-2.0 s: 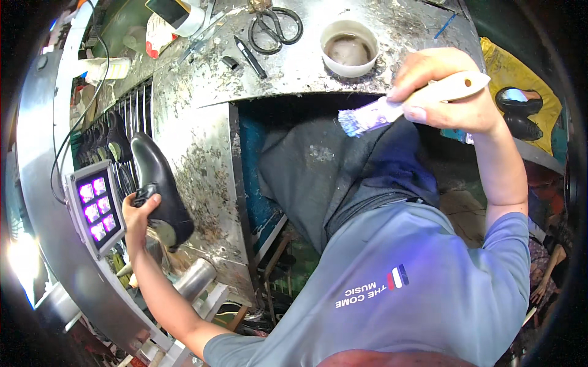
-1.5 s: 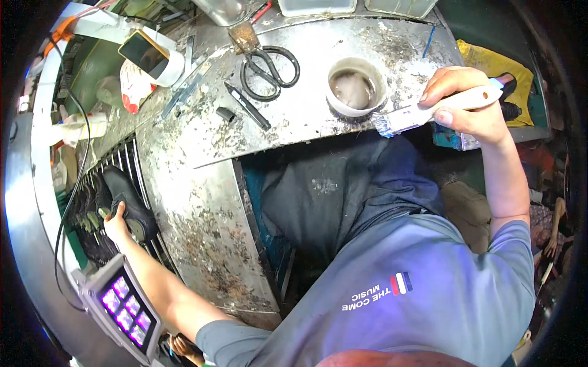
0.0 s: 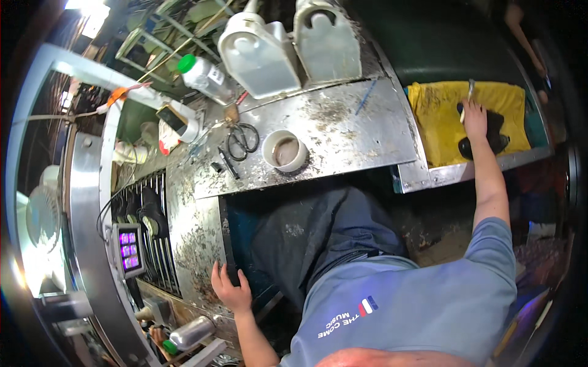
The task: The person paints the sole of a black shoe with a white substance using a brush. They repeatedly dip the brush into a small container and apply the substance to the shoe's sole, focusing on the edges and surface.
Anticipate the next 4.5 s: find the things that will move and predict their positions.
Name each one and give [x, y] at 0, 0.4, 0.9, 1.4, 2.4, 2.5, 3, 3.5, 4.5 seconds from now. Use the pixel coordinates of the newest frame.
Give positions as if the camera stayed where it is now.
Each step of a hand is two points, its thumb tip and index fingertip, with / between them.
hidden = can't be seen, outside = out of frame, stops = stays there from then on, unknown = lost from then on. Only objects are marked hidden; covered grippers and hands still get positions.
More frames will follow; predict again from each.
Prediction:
white-handled brush: [467, 103] [492, 86] [480, 102] [221, 257] [276, 132] [283, 139] [291, 138] [283, 222] [283, 245]
black leather shoe: [487, 124] [483, 107] [407, 240] [227, 267] [262, 279] [257, 277] [253, 301] [251, 289] [251, 282]
left hand: [238, 273]/[224, 266] [250, 275]/[238, 268] [320, 245]/[289, 214] [283, 266]/[248, 251] [259, 302]/[254, 274] [255, 297]/[252, 275] [250, 279]/[221, 279] [230, 286]/[222, 281] [223, 273]/[219, 264]
right hand: [470, 110]/[466, 97] [484, 91]/[489, 80] [427, 134]/[458, 83] [225, 279]/[208, 253] [265, 142]/[266, 131] [277, 147]/[279, 137] [279, 149]/[281, 137] [270, 247]/[265, 235] [267, 273]/[268, 256]

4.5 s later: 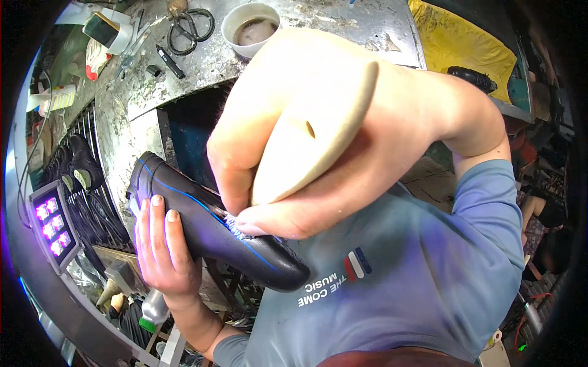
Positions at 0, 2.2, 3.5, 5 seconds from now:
white-handled brush: [294, 156] [242, 172] [266, 14] [280, 217]
black leather shoe: [217, 225] [218, 218] [224, 218] [206, 212]
left hand: [176, 221]/[167, 210] [202, 240]/[211, 196] [179, 223]/[195, 192] [181, 218]/[194, 196]
right hand: [269, 222]/[261, 184] [209, 212]/[207, 185] [259, 21]/[258, 10] [273, 224]/[255, 202]

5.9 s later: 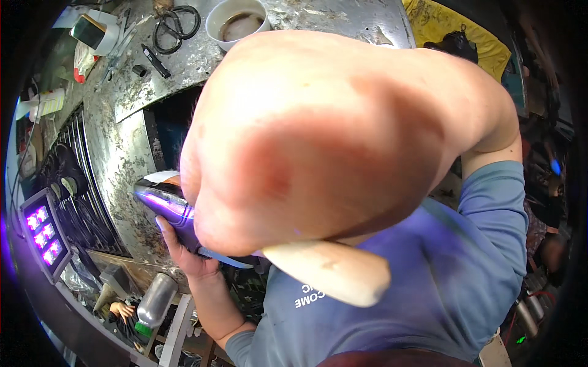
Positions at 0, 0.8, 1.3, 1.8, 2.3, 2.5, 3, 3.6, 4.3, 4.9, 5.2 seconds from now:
white-handled brush: [317, 268] [389, 241] [241, 13] [235, 2] [161, 223] [163, 225] [184, 204] [209, 209] [194, 162] [226, 73] [257, 67]
black leather shoe: [176, 209] [198, 225] [200, 208] [195, 211] [200, 264] [205, 266] [189, 272] [196, 277] [205, 254] [187, 241] [175, 230]
left hand: [155, 228]/[175, 195] [184, 207]/[208, 178] [217, 195]/[240, 174] [220, 192]/[237, 170] [227, 190]/[237, 169] [229, 191]/[237, 171] [234, 191]/[244, 174] [239, 195]/[245, 194] [233, 217]/[238, 213] [199, 235]/[218, 210] [152, 248]/[160, 216]
right hand: [256, 220]/[236, 200] [248, 209]/[232, 184] [242, 20]/[240, 12] [216, 23]/[220, 14] [182, 231]/[156, 195] [170, 222]/[143, 192] [173, 241]/[146, 219] [208, 245]/[177, 236] [214, 221]/[207, 185] [232, 109]/[205, 95] [254, 95]/[232, 80]

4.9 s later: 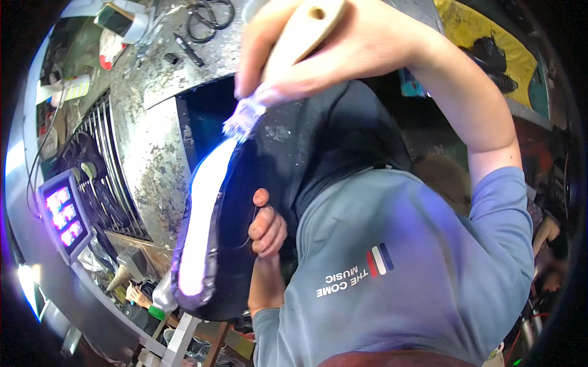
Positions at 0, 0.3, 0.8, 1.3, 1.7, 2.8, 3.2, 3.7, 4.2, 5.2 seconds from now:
white-handled brush: [283, 62] [305, 60] [318, 49] [314, 22] [306, 30] [497, 40] hidden [193, 78] outside outside
black leather shoe: [219, 229] [202, 218] [115, 194] [102, 152] [95, 149] stops
black leather shoe: [486, 55] [486, 55] [486, 55] [486, 55] [486, 55] [492, 49] [525, 41] [263, 186] [263, 199] [252, 228]
left hand: [228, 225]/[251, 201] [177, 235]/[186, 204] [116, 202]/[108, 202] [96, 159]/[86, 170] [101, 147]/[88, 155] [238, 185]/[226, 174] [274, 167]/[237, 121] [273, 244]/[286, 163] [257, 237]/[254, 192] [225, 224]/[191, 218]
right hand: [289, 98]/[258, 82] [302, 88]/[279, 70] [318, 71]/[298, 53] [313, 37]/[305, 25] [296, 49]/[283, 34] [487, 46]/[493, 33] unknown

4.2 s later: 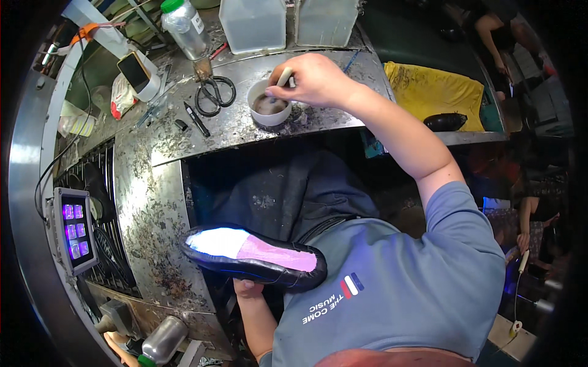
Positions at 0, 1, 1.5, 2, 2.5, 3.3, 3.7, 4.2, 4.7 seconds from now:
white-handled brush: [280, 83] [291, 90] [307, 156] [303, 162] [331, 182] [368, 217] [343, 209] [298, 209] [293, 215]
black leather shoe: [254, 258] [260, 264] [253, 256] [251, 253] [243, 251] [211, 248] [196, 240] [239, 254] [245, 255]
left hand: [252, 288]/[247, 250] [236, 259]/[212, 248] [222, 266]/[225, 254] [214, 261]/[215, 245] [208, 254]/[192, 227] [243, 266]/[214, 244] [268, 283]/[235, 256] [260, 282]/[243, 253] [230, 271]/[232, 237]
right hand: [271, 93]/[275, 83] [284, 100]/[279, 89] [294, 194]/[275, 180] [298, 211]/[279, 201] [311, 221]/[308, 204] [331, 231]/[329, 218] [292, 223]/[289, 206] [266, 231]/[260, 214] [274, 242]/[270, 225]

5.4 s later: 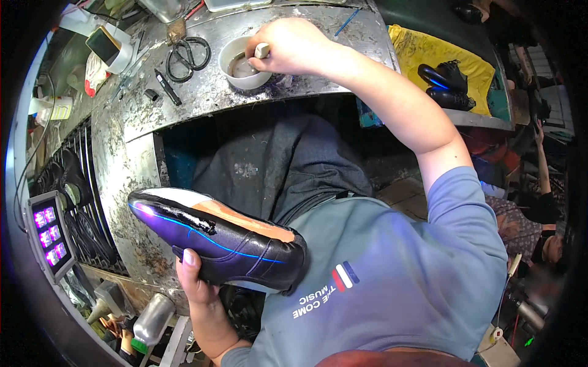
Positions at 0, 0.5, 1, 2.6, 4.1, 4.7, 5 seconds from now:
white-handled brush: [258, 54] [262, 46] [234, 191] [305, 253] [259, 53] [224, 182] [204, 188]
black leather shoe: [219, 240] [216, 238] [219, 242] [183, 233] [201, 227] [203, 261] [203, 267]
left hand: [180, 252]/[194, 223] [177, 250]/[188, 220] [198, 253]/[200, 215] [164, 251]/[179, 224] [205, 227]/[243, 192] [218, 231]/[241, 197] [227, 235]/[244, 197]
right hand: [253, 61]/[255, 52] [248, 61]/[245, 47] [216, 223]/[201, 205] [273, 227]/[263, 213] [247, 50]/[248, 42] [218, 223]/[199, 199] [214, 226]/[196, 205]

